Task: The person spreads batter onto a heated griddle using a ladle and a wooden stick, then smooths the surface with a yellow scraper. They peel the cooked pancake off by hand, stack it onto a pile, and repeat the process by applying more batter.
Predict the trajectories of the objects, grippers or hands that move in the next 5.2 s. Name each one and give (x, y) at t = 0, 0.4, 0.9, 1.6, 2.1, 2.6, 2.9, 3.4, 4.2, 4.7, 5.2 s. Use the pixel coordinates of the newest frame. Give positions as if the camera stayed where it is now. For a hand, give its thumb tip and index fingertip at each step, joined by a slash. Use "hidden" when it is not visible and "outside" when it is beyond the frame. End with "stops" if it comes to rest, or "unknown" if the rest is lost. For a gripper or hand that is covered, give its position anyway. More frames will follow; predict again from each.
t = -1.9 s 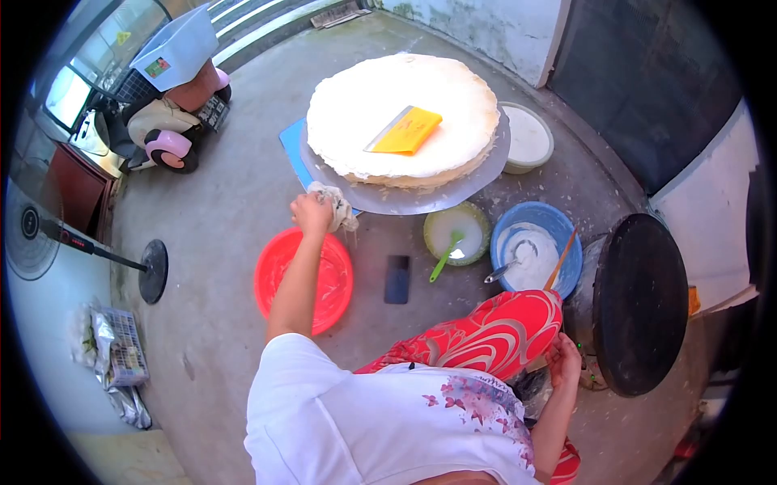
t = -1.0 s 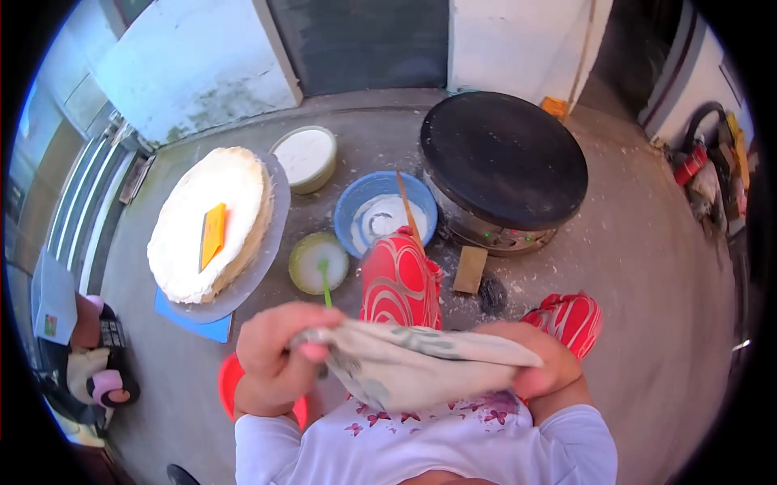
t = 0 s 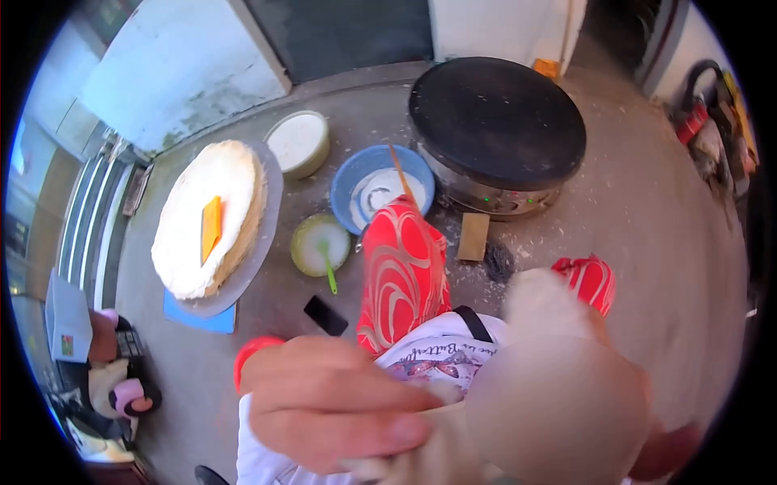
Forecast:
patterned cloth: (534, 406) (623, 395) (509, 438) (450, 408) (335, 295) (211, 313) stops
long wooden stick: (401, 175) (401, 175) (401, 175) (401, 175) (401, 175) (401, 175) (401, 175) (401, 175) (424, 179) (446, 179) (453, 176)
left hand: (374, 474)/(428, 415) (395, 476)/(418, 389) (449, 427)/(499, 384) (375, 413)/(408, 378) (297, 289)/(307, 274) (201, 318)/(196, 322) (215, 322)/(197, 335) (309, 282)/(297, 264) (371, 215)/(381, 218) (360, 225)/(357, 229) (366, 234)/(365, 237)
right hand: outside outside (452, 483)/(389, 467) (493, 454)/(422, 440) (378, 353)/(345, 318) (424, 235)/(411, 217) (455, 195)/(452, 194) (416, 226)/(430, 224) (487, 215)/(487, 212) (503, 225)/(504, 222) (506, 228)/(507, 227)

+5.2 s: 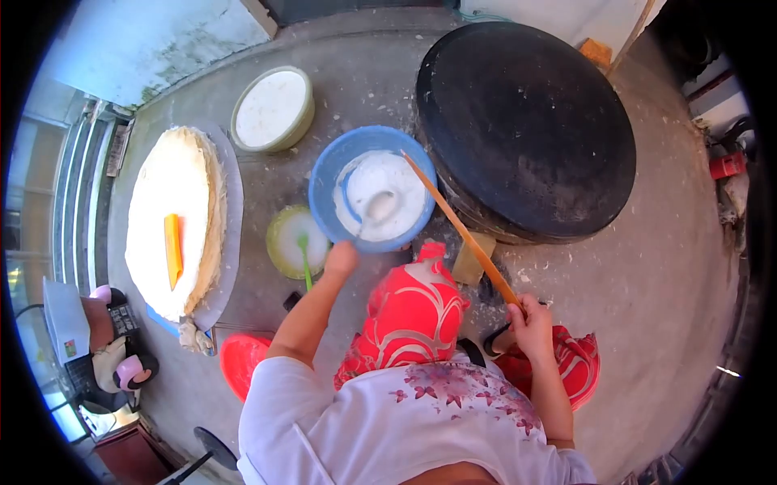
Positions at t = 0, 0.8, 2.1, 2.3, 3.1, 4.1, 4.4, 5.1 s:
metal ladle: (365, 222) (391, 223) (336, 241) (330, 225) (377, 220) (336, 233) (376, 213) (325, 211)
long wooden stick: (463, 230) (461, 225) (457, 211) (453, 206) (461, 206) (474, 204) (476, 207) (436, 200)
left hand: (348, 246)/(348, 246) (379, 245)/(381, 255) (325, 267)/(338, 271) (314, 268)/(330, 269) (361, 248)/(357, 247) (325, 256)/(340, 257) (365, 235)/(377, 240) (310, 260)/(328, 262)
right hand: (511, 306)/(512, 303) (509, 303)/(511, 301) (513, 295)/(509, 294) (513, 294)/(509, 286) (509, 295)/(512, 281) (504, 301)/(512, 294) (506, 301)/(510, 285) (479, 296)/(477, 293)

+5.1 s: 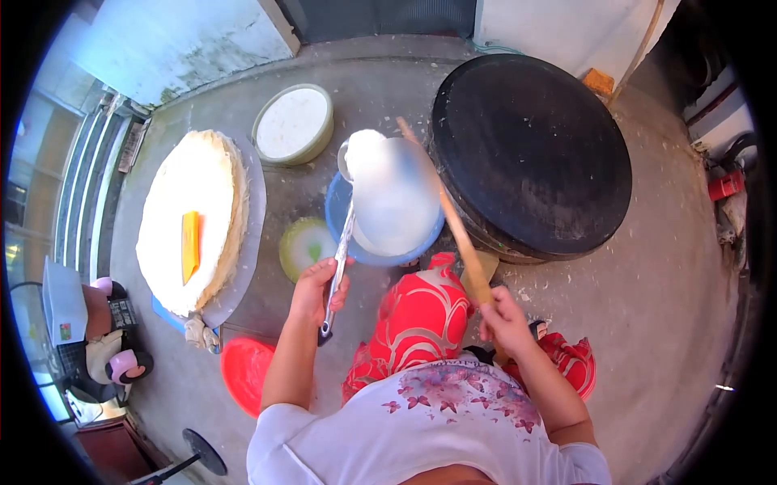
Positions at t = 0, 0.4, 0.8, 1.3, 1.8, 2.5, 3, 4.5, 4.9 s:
metal ladle: (348, 218) (407, 137) (455, 128) (460, 123) (468, 55) (383, 195) (380, 213) stops
long wooden stick: (449, 212) (527, 182) (520, 146) (513, 142) (499, 127) (517, 109) (491, 111) (567, 102) (578, 118)
left hand: (332, 261)/(348, 264) (395, 174)/(409, 174) (457, 150)/(463, 149) (461, 145)/(465, 145) (456, 74)/(480, 69) (372, 223)/(387, 211) (372, 235)/(384, 224) stops
right hand: (484, 301)/(482, 298) (562, 264)/(565, 244) (560, 211)/(558, 182) (548, 199)/(545, 174) (540, 178)/(531, 154) (543, 157)/(542, 136) (519, 159)/(520, 135) (570, 144)/(577, 124) (577, 165)/(587, 146)

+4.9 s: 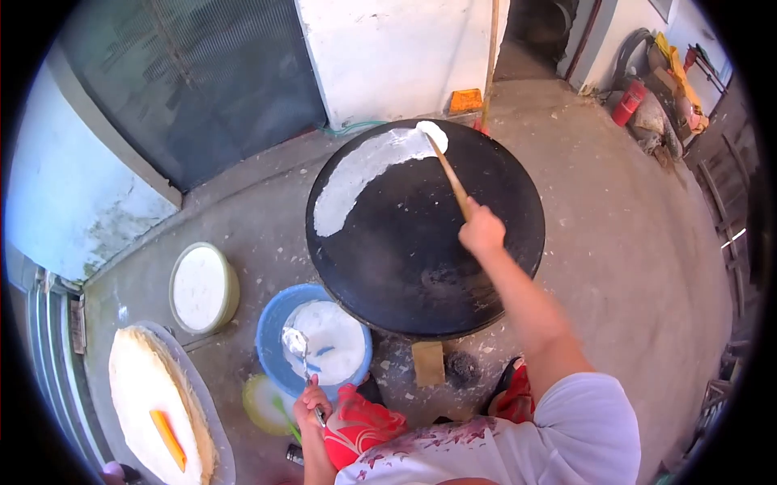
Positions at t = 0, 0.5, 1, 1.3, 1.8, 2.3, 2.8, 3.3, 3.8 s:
metal ladle: (305, 366) (305, 366) (303, 368) (287, 374) (290, 376) (301, 372) (296, 376) stops
long wooden stick: (450, 175) (421, 194) (477, 163) (495, 190) (516, 175) (472, 186) (471, 187) (431, 206) (453, 205)
left hand: (308, 386)/(312, 376) (307, 387)/(312, 377) (304, 391)/(309, 381) (293, 394)/(296, 383) (292, 403)/(301, 390) (303, 398)/(314, 387) (300, 405)/(312, 392) stops
right hand: (470, 224)/(472, 198) (449, 249)/(449, 217) (488, 208)/(495, 191) (519, 243)/(518, 228) (534, 205)/(528, 195) (504, 216)/(498, 209) (492, 218)/(488, 209) (464, 236)/(459, 227) (479, 241)/(474, 230)

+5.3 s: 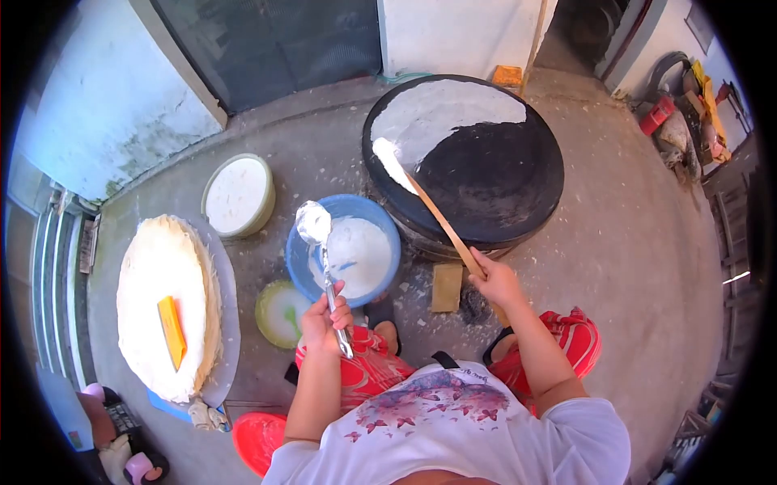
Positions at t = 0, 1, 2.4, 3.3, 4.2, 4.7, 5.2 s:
metal ladle: (327, 267) (307, 273) (325, 275) (341, 267) (362, 250) (376, 240) (375, 233)
long wooden stick: (437, 215) (404, 199) (459, 215) (521, 219) (550, 185) (537, 183) (556, 164)
left hand: (323, 293)/(340, 283) (308, 301)/(321, 291) (319, 294)/(336, 286) (334, 287)/(351, 280) (355, 271)/(371, 261) (368, 261)/(384, 251) (371, 256)/(384, 247)
right hand: (476, 273)/(472, 258) (398, 249)/(410, 216) (457, 285)/(463, 252) (524, 272)/(527, 249) (562, 231)/(563, 207) (567, 217)/(560, 201) (578, 193)/(571, 178)

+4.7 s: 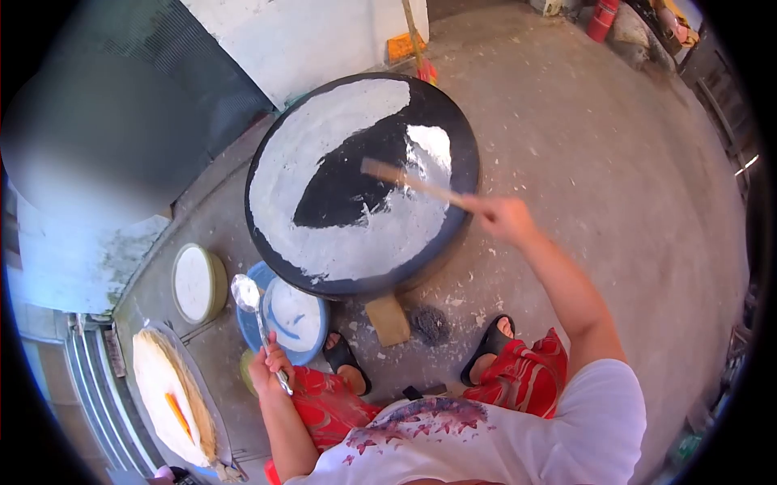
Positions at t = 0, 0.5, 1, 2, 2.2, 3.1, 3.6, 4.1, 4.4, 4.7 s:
metal ladle: (261, 325) (258, 319) (257, 312) (251, 328) (247, 334) (243, 340) (242, 344) stops
long wooden stick: (427, 188) (459, 144) (461, 116) (393, 149) (382, 157) (340, 195) (339, 225) (333, 221) (336, 245) (342, 235)
left hand: (261, 345)/(270, 333) (260, 341)/(269, 329) (259, 338)/(268, 325) (253, 353)/(263, 341) (252, 358)/(260, 347) (250, 362)/(257, 352) stops
right hand: (487, 215)/(468, 199) (503, 169)/(485, 154) (505, 138)/(487, 121) (426, 173)/(422, 166) (446, 183)/(444, 175) (386, 209)/(381, 201) (387, 224)/(381, 217) (377, 261)/(367, 242) (385, 275)/(372, 253) (388, 281)/(376, 259)

